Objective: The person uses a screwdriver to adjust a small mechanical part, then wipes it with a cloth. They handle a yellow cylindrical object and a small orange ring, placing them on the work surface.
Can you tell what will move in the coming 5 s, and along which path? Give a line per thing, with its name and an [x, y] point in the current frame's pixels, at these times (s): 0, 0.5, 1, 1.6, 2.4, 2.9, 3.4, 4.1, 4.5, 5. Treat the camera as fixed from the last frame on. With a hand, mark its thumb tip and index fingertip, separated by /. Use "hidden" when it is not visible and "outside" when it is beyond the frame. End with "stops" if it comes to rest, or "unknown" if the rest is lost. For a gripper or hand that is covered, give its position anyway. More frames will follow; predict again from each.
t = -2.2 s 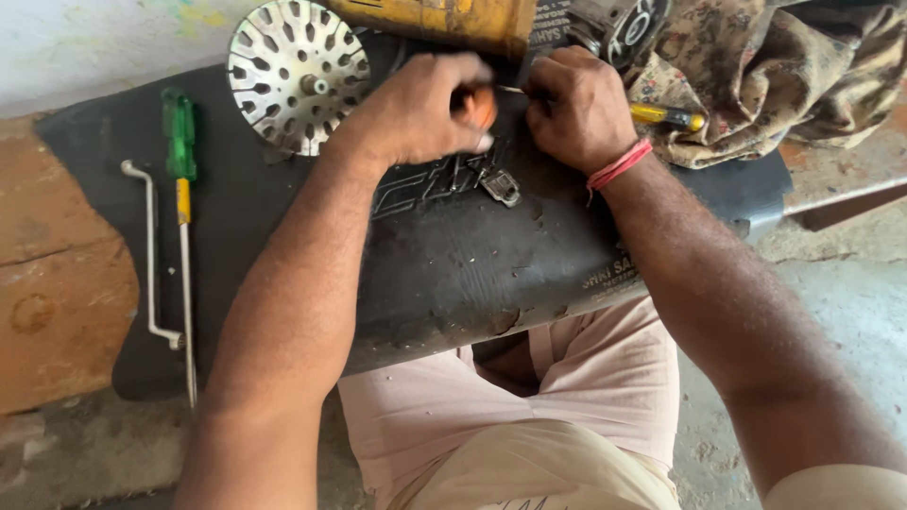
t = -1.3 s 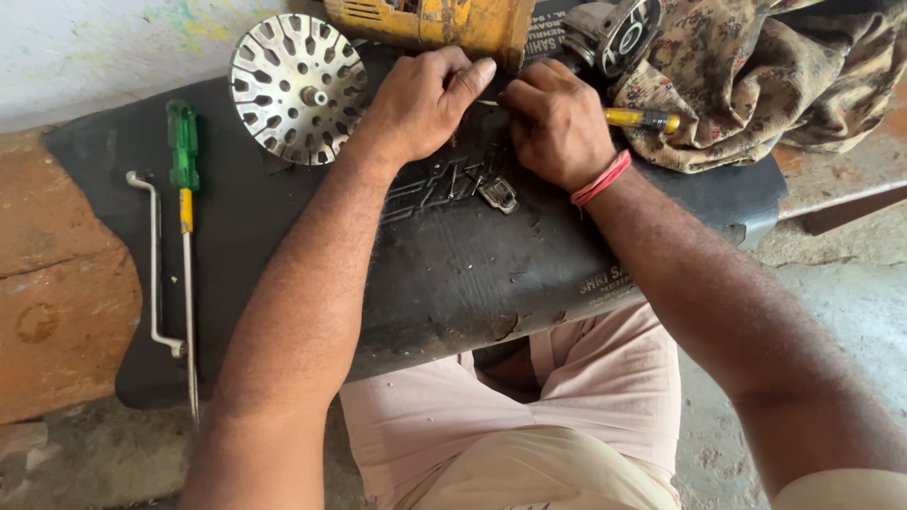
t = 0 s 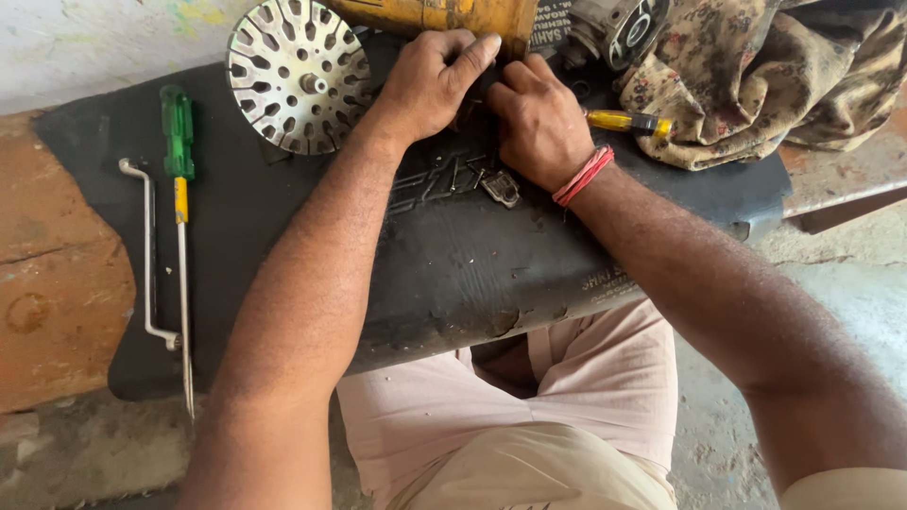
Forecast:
yellow and black screwdriver: [611, 120] [597, 130] [609, 129] [611, 117] [618, 117] [597, 123] [616, 110] [611, 113] [600, 121] [630, 111]
left hand: [492, 45]/[469, 79] [491, 52]/[474, 77] [493, 61]/[481, 71] [492, 62]/[490, 68] [487, 59]/[503, 65] [490, 61]/[509, 63] [491, 62]/[511, 59] [494, 62]/[512, 59] [500, 62]/[515, 59] [489, 71]/[485, 36]
right hand: [509, 118]/[497, 109] [496, 128]/[485, 118] [508, 129]/[495, 115] [502, 124]/[480, 103] [505, 130]/[483, 107] [495, 133]/[471, 113] [505, 131]/[481, 103] [499, 128]/[473, 108] [502, 134]/[477, 116] [528, 108]/[518, 90]

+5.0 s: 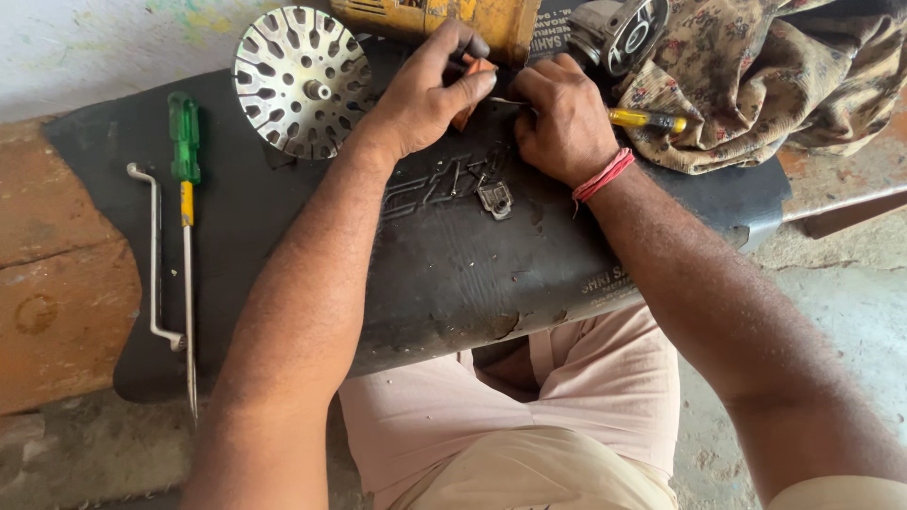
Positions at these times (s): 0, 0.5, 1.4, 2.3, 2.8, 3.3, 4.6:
yellow and black screwdriver: [628, 118] [626, 117] [609, 121] [607, 123] [616, 125] [604, 129] [608, 123]
left hand: [488, 80]/[484, 45] [465, 120]/[481, 44] [477, 75]/[490, 63] [472, 84]/[491, 66] [472, 87]/[492, 71] [472, 86]/[492, 71] [472, 61]/[492, 59]
right hand: [528, 115]/[517, 98] [523, 99]/[512, 92] [507, 128]/[501, 119] [503, 132]/[496, 125] [506, 131]/[497, 120] [505, 134]/[498, 123] [505, 124]/[495, 111]

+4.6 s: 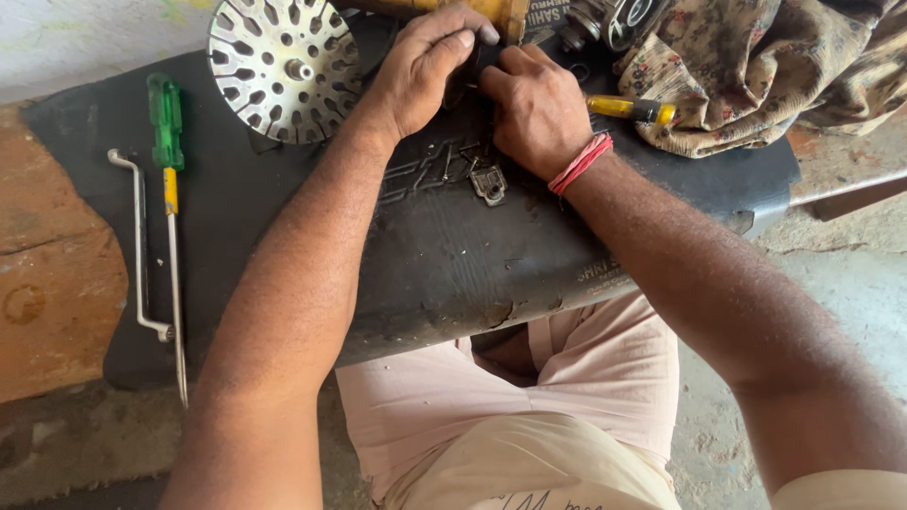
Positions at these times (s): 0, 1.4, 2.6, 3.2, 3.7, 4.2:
left hand: [466, 40]/[487, 39] [470, 39]/[492, 34] [475, 39]/[474, 30] [481, 38]/[476, 39] stops

